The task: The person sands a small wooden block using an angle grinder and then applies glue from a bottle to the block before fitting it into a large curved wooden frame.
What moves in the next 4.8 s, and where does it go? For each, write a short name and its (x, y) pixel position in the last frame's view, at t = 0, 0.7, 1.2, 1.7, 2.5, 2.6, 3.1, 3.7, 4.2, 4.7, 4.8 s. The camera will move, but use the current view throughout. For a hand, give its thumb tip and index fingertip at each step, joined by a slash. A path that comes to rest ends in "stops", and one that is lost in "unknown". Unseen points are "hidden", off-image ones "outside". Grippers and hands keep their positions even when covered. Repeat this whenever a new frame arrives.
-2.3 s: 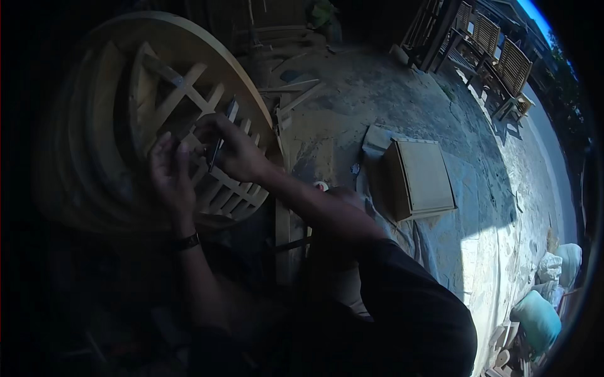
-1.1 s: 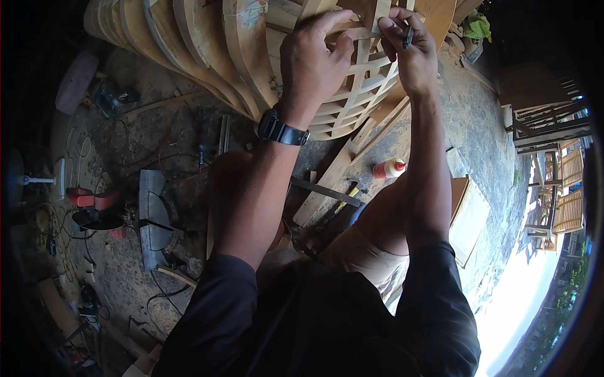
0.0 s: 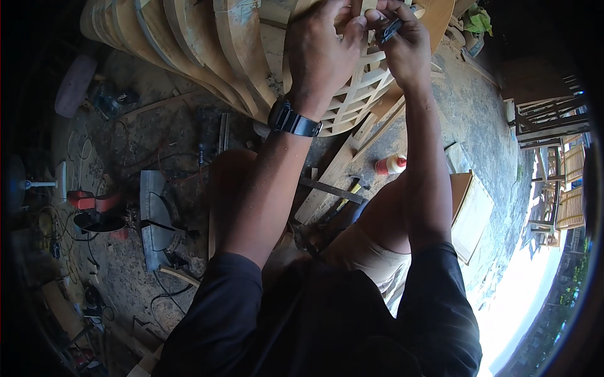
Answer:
small wooden block: (353, 21) (349, 24) (348, 26) (349, 19) (357, 12) (355, 13) hidden hidden (245, 61) (355, 3) (346, 1)
black pen: (391, 30) (395, 31) (395, 30) (401, 31) (458, 66) (453, 68) (375, 131) (334, 166) (339, 163) stops
left hand: (363, 19)/outside (361, 28)/outside (355, 34)/outside (361, 20)/(353, 6) (360, 18)/(360, 7) (357, 18)/(357, 6) (282, 17)/(293, 11) (239, 48)/(246, 30) (247, 63)/(242, 45) (367, 11)/outside (359, 6)/outside
right hand: (369, 11)/(368, 11) (373, 11)/(373, 12) (372, 12)/(374, 13) (368, 14)/(368, 12) (382, 39)/(395, 24) (378, 43)/(391, 27) (334, 120)/(347, 112) (336, 171)/(336, 166) (343, 160)/(351, 163) (335, 159)/(344, 161) (333, 161)/(341, 162)

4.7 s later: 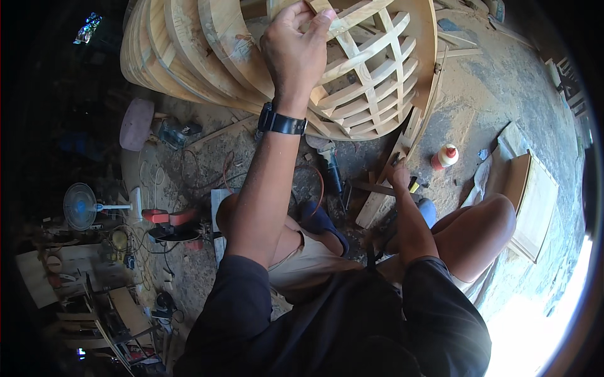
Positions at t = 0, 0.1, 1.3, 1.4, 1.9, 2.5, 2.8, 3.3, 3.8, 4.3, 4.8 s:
small wooden block: (321, 9) (315, 11) (331, 4) (332, 5) (323, 14) (326, 9) (332, 2) (265, 96) (242, 158) (288, 161) (318, 161)
angle grinder with sanding disc: (329, 166) (329, 166) (329, 166) (329, 166) (329, 165) (330, 163) (330, 163) (337, 211) (266, 265) (292, 239) (317, 216)
left hand: (332, 13)/(317, 7) (325, 11)/(312, 7) (339, 12)/(327, 19) (342, 13)/(330, 20) (335, 4)/(322, 23) (338, 6)/(326, 22) (339, 10)/(331, 19) (273, 106)/(271, 93) (248, 166)/(241, 149) (294, 168)/(285, 148) (321, 166)/(315, 150)
right hand: (391, 160)/(401, 160) (389, 161)/(398, 161) (353, 157)/(361, 158) (343, 165)/(353, 164) (329, 181)/(343, 173) (326, 182)/(340, 173) (326, 172)/(325, 168) (352, 232)/(356, 222) (384, 205)/(367, 170) (379, 202)/(369, 182) (395, 182)/(374, 177)

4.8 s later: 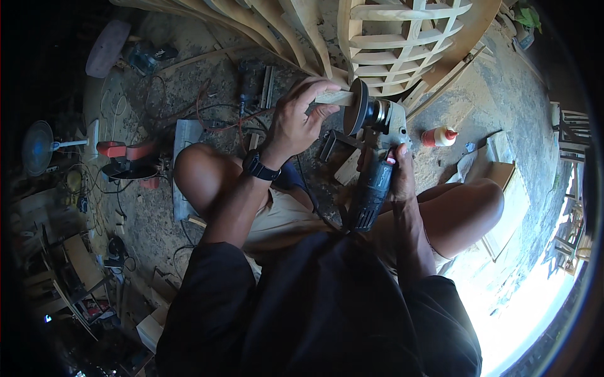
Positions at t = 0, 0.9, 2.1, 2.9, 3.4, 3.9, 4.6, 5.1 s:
small wooden block: (335, 98) (336, 110) (336, 110) (328, 95) (335, 106) (337, 109) (332, 105) (337, 108)
left hand: (336, 105)/(335, 85) (338, 115)/(337, 99) (341, 116)/(340, 99) (330, 100)/(326, 83) (336, 111)/(338, 95) stops

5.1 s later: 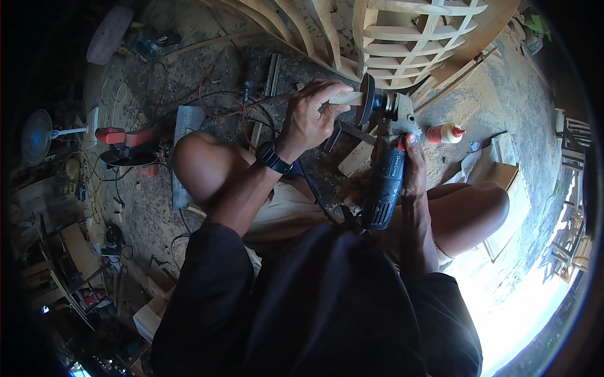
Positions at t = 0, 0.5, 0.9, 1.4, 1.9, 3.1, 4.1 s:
small wooden block: (346, 98) (344, 89) (345, 94) (345, 97) (344, 86) (345, 87) (349, 99)
left hand: (348, 103)/(349, 87) (348, 96)/(346, 79) (348, 100)/(348, 84) (349, 102)/(348, 85) (345, 90)/(343, 73) (348, 96)/(347, 78) (350, 105)/(352, 87)

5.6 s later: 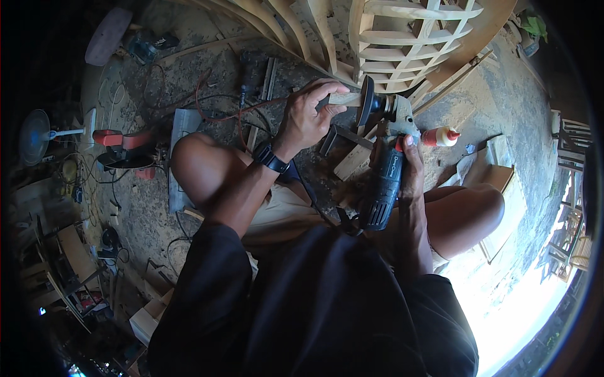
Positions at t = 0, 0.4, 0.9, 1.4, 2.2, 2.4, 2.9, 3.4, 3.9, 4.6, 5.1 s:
small wooden block: (344, 99) (346, 102) (345, 92) (345, 98) (344, 103) (347, 100) outside hidden hidden outside outside
angle grinder with sanding disc: (388, 160) (389, 160) (387, 159) (389, 159) (389, 160) (391, 158) (405, 158) (410, 158) stops
left hand: (346, 105)/(345, 88) (346, 107)/(345, 90) (343, 98)/(341, 82) (345, 106)/(345, 88) (344, 109)/(345, 92) (347, 108)/(347, 90) (386, 3)/outside outside outside outside outside
right hand: (408, 136)/(397, 126) (408, 137)/(397, 127) (406, 136)/(397, 123) (408, 138)/(398, 125) (408, 139)/(399, 125) (410, 137)/(401, 125) (434, 142)/(414, 131) (439, 143)/(432, 127) stops

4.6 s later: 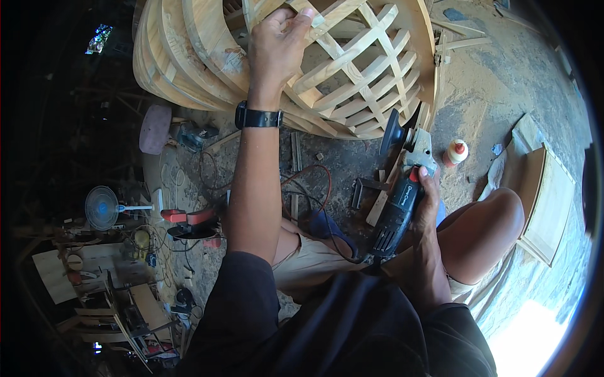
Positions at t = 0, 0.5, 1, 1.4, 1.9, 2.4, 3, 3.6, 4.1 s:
small wooden block: (310, 15) (311, 20) (308, 19) (308, 17) (303, 139) (330, 156) (337, 160) stops
angle grinder with sanding disc: (403, 190) (406, 190) (406, 189) (405, 191) (397, 196) (382, 201) (389, 200) stops
left hand: (308, 11)/(306, 18) (308, 13)/(307, 23) (303, 15)/(301, 25) (305, 19)/(299, 30) (309, 145)/(302, 127) (332, 160)/(328, 147) stops
right hand: (422, 168)/(420, 153) (423, 167)/(421, 154) (424, 167)/(421, 155) (427, 167)/(415, 156) (412, 171)/(401, 163) (394, 172)/(381, 171) (400, 170)/(390, 172) stops

